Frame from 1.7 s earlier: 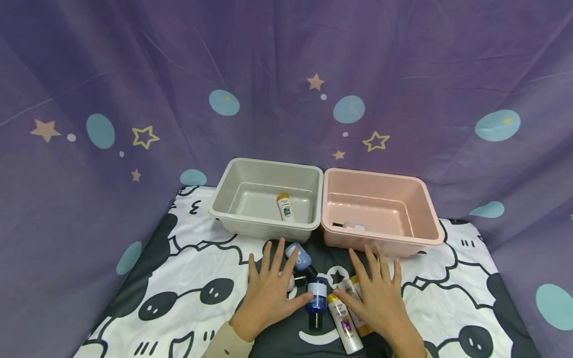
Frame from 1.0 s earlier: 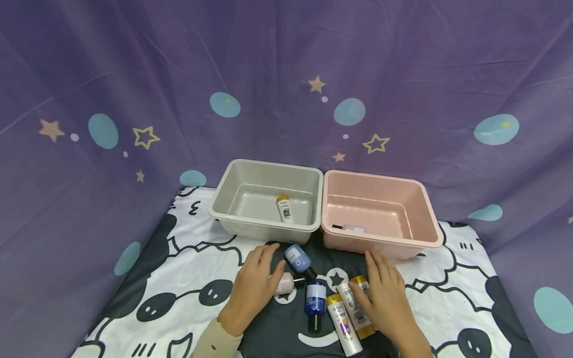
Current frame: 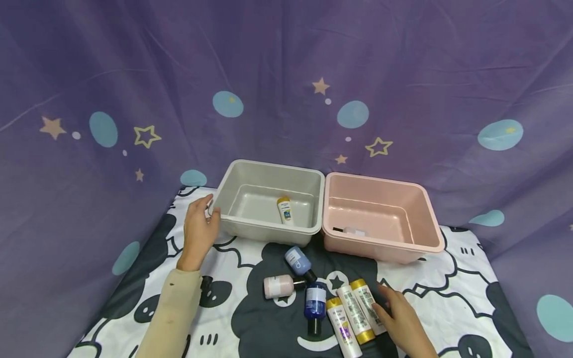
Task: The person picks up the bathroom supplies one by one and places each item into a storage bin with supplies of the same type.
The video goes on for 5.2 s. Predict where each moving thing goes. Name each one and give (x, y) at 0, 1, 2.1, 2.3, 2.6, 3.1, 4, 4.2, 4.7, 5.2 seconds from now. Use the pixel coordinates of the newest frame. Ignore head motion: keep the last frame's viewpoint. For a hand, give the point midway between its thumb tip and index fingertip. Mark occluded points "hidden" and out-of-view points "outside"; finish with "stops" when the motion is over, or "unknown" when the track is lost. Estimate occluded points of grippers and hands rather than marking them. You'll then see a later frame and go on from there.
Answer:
white shampoo bottle with gold cap and teal label: (368, 305) (368, 305) (363, 291) (355, 283) (338, 262) (306, 201) (271, 167) (272, 172) (255, 209) (255, 209)
right hand: (369, 295) (364, 308) (364, 288) (359, 279) (349, 261) (327, 204) (280, 172) (280, 176) (281, 176) (292, 171)

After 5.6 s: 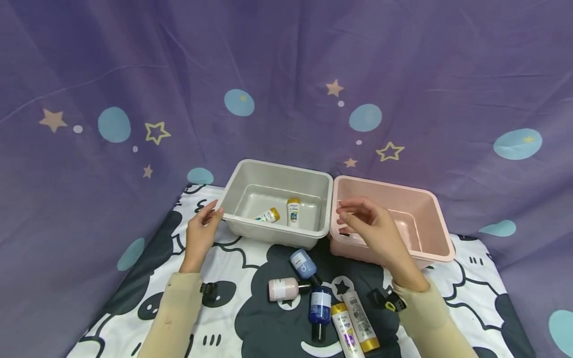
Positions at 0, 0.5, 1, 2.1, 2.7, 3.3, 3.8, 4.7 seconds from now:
white conditioner bottle with gold cap: (360, 320) (360, 320) (360, 320) (359, 319) (358, 316) (358, 311) (354, 303) (350, 253)
right hand: (334, 209) (363, 264) (364, 305) (354, 323) (355, 315) (359, 308) (355, 298) (351, 251)

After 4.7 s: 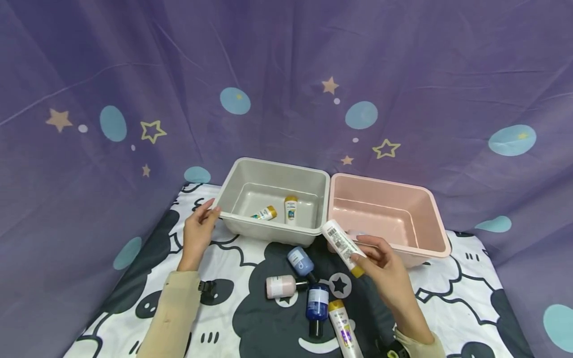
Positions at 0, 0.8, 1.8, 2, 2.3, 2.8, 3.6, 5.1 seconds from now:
white conditioner bottle with gold cap: (345, 249) (318, 186) (283, 178) (283, 179) (284, 187) (281, 212) stops
right hand: (348, 248) (323, 186) (284, 176) (283, 178) (285, 181) (289, 176) (327, 190) (342, 305)

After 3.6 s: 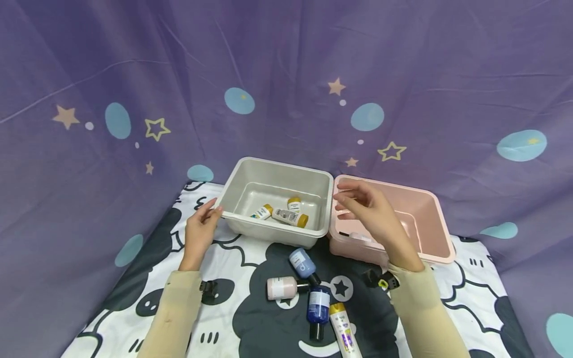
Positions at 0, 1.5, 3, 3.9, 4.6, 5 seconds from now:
white shampoo bottle with gold cap and purple label: (345, 332) (345, 332) (344, 332) (348, 311) (345, 249) (332, 213)
right hand: (331, 193) (343, 309) (334, 314) (338, 293) (338, 233) (325, 199)

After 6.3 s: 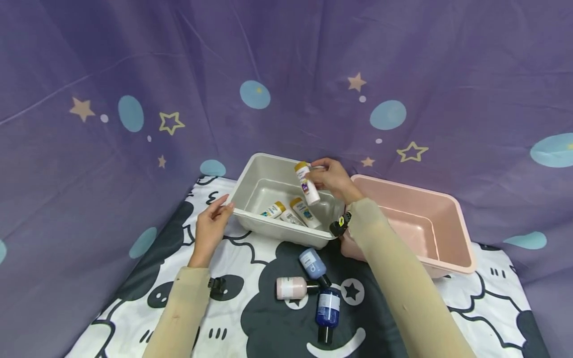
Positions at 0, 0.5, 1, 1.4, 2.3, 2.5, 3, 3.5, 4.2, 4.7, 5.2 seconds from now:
white shampoo bottle with gold cap and purple label: (307, 183) (290, 205) stops
left hand: (224, 199) (224, 199) (224, 199) (224, 199) (224, 199) (224, 198) (224, 198) (223, 211) (263, 252) (276, 271) (280, 282)
right hand: (302, 171) (306, 167) (316, 169) (329, 176) (366, 220) (374, 228) (391, 245) (407, 252) (436, 258) (463, 259) (465, 259)

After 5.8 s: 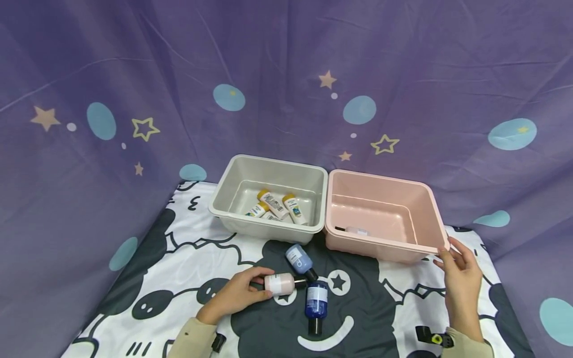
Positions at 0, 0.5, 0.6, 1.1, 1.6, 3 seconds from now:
pale pink bottle with black cap: (285, 283) (285, 283) (286, 283) (286, 281) (295, 270) (385, 178)
left hand: (267, 283) (268, 281) (268, 280) (268, 274) (274, 264) (364, 171)

